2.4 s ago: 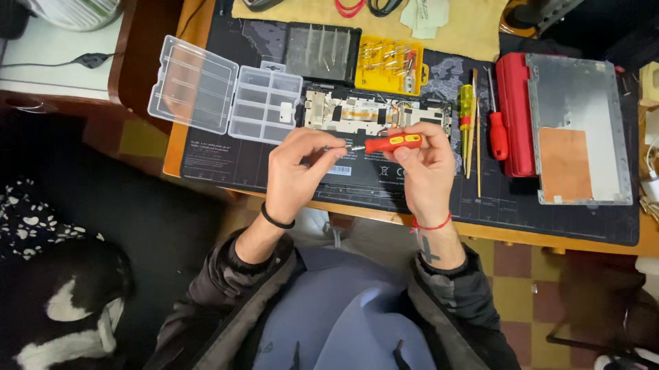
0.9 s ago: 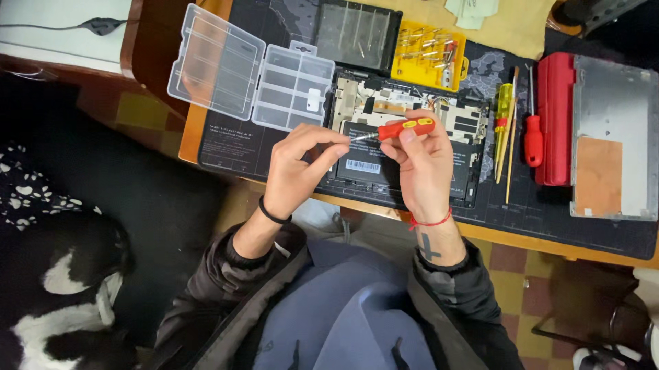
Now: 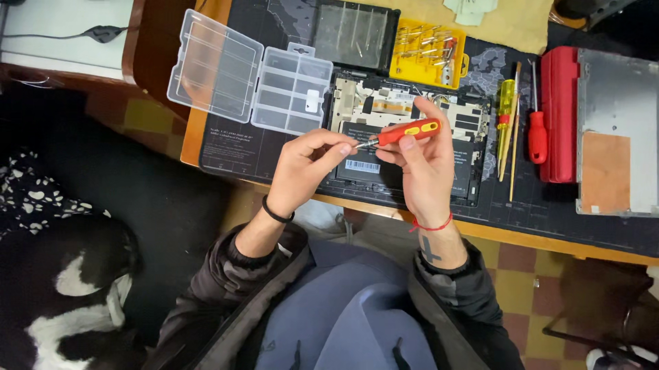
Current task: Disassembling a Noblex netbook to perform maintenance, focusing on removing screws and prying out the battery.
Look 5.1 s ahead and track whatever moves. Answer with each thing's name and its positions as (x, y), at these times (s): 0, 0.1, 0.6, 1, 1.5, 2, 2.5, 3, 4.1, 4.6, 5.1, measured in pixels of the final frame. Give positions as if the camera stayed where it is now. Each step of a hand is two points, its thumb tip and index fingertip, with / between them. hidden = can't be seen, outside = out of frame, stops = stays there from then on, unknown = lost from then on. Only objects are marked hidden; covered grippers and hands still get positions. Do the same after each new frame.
small red and yellow precision screwdriver: (405, 132) (405, 130) (386, 120) (374, 124) (371, 123) (355, 131) (346, 129) (344, 131) (341, 138) (339, 139) (342, 135)
left hand: (348, 145)/(357, 142) (344, 142)/(351, 139) (313, 134)/(318, 138) (312, 134)/(309, 147) stops
right hand: (407, 135)/(419, 102) (410, 134)/(422, 99) (379, 127)/(406, 78) (366, 133)/(382, 87) (364, 132)/(377, 89) (338, 140)/(349, 111) (340, 140)/(337, 109) (345, 137)/(340, 115) (337, 139)/(334, 126) (334, 143)/(327, 131) (341, 137)/(325, 124)

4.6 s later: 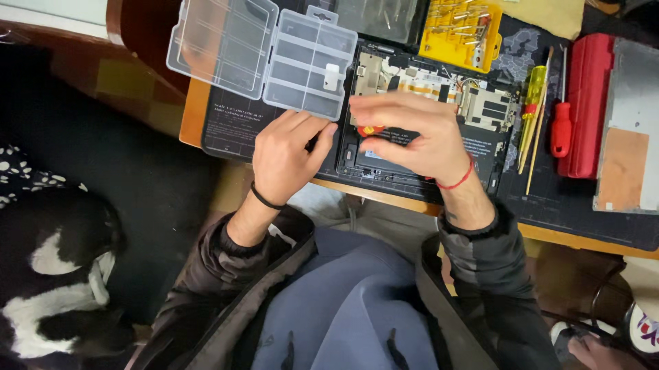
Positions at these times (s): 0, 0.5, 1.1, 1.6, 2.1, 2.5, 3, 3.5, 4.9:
small red and yellow precision screwdriver: (371, 129) (373, 124) (373, 126) (373, 117) (366, 119) (368, 122) (369, 123) (379, 118) (440, 123)
left hand: (329, 122)/(329, 129) (332, 124)/(330, 129) (332, 125)/(331, 130) (358, 125)/(380, 96) (357, 119)/(383, 103) (371, 129)/(386, 108) (387, 144)/(382, 110) (378, 133)/(396, 86) (387, 134)/(391, 138)
right hand: (363, 133)/(359, 119) (371, 127)/(356, 111) (366, 128)/(361, 99) (370, 131)/(371, 80) (457, 145)/(464, 121) (508, 153)/(503, 145) (509, 151)/(502, 146) (481, 136)/(475, 134) (453, 126)/(446, 109)

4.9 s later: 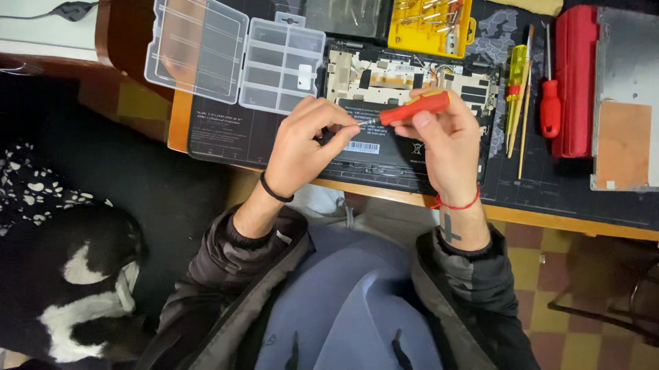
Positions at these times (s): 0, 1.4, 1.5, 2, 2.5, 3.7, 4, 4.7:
small red and yellow precision screwdriver: (410, 110) (402, 121) (395, 108) (368, 94) (364, 96) (343, 111) (337, 110) (338, 110)
left hand: (355, 125)/(358, 128) (313, 118)/(312, 125) (313, 120)/(311, 127) (313, 126)/(313, 127) stops
right hand: (420, 111)/(416, 95) (403, 128)/(424, 84) (397, 114)/(413, 72) (359, 106)/(371, 45) (358, 108)/(367, 51) (337, 123)/(329, 85) (331, 118)/(323, 95) (338, 113)/(328, 90)

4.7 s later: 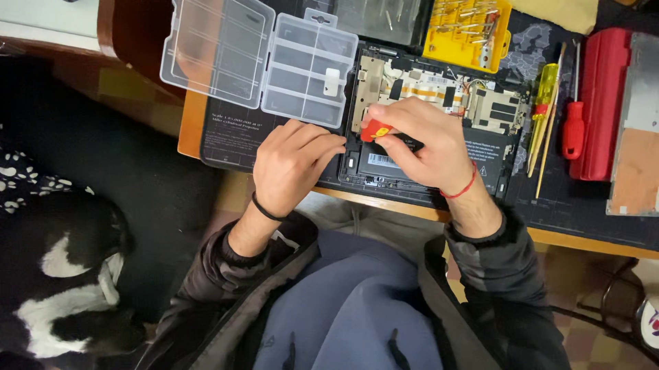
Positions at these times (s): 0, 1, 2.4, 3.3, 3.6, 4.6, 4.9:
small red and yellow precision screwdriver: (376, 129) (374, 136) (456, 129) (469, 171) (486, 156) (526, 160) (525, 171)
left hand: (343, 143)/(342, 143) (344, 142)/(341, 143) (405, 155)/(417, 148) (439, 150)/(443, 151) (435, 149)/(449, 150) (367, 129)/(375, 124) (360, 126)/(369, 121)
right hand: (375, 132)/(368, 109) (386, 134)/(373, 130) (481, 129)/(480, 115) (460, 176)/(471, 159) (485, 169)/(497, 157) (521, 170)/(532, 167) (546, 186)/(543, 188)

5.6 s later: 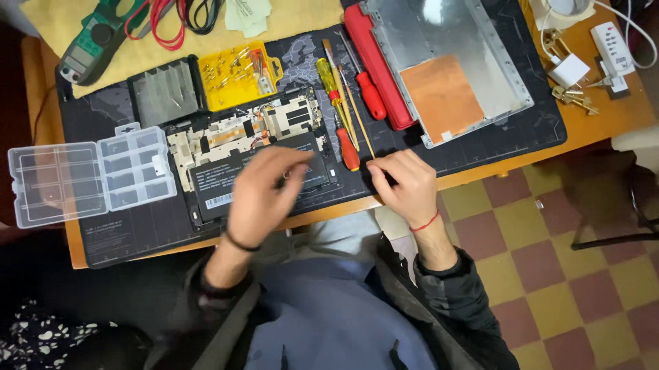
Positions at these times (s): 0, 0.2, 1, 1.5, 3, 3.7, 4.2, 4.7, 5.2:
large red-handled screwdriver: (369, 90) (369, 90) (372, 130) (365, 117) (350, 90) (348, 94) (344, 102) (320, 113) (324, 118)
left hand: (297, 163)/(308, 154) (356, 153)/(364, 138) (381, 160)/(381, 125) (381, 151)/(386, 127) (153, 190)/(164, 181) (159, 187)/(168, 178) stops
right hand: (370, 163)/(370, 167) (377, 166)/(376, 173) (413, 171)/(390, 180) (408, 158)/(395, 159) (344, 102)/(364, 52) (343, 109)/(361, 59) (338, 117)/(356, 66) (321, 125)/(311, 88) (315, 147)/(321, 101)

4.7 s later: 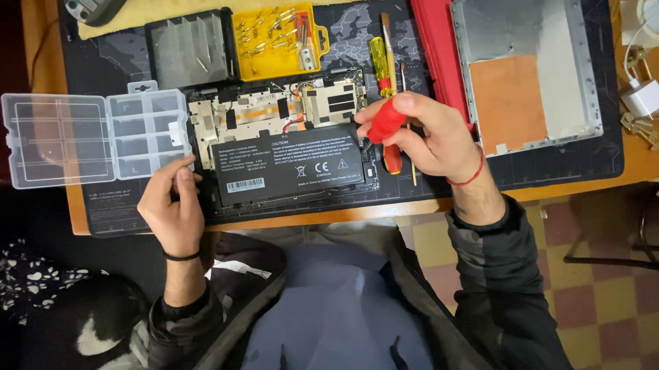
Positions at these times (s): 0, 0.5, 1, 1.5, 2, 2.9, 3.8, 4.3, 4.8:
large red-handled screwdriver: (387, 120) (386, 124) (393, 129) (394, 127) (396, 126) (392, 126) (424, 97) (417, 90) (414, 94)
right hand: (384, 133)/(389, 93) (367, 153)/(394, 107) (378, 144)/(388, 110) (383, 143)/(398, 108) (380, 157)/(393, 112) (383, 142)/(386, 106) (418, 118)/(466, 53) (410, 112)/(447, 53) (411, 117)/(441, 58)

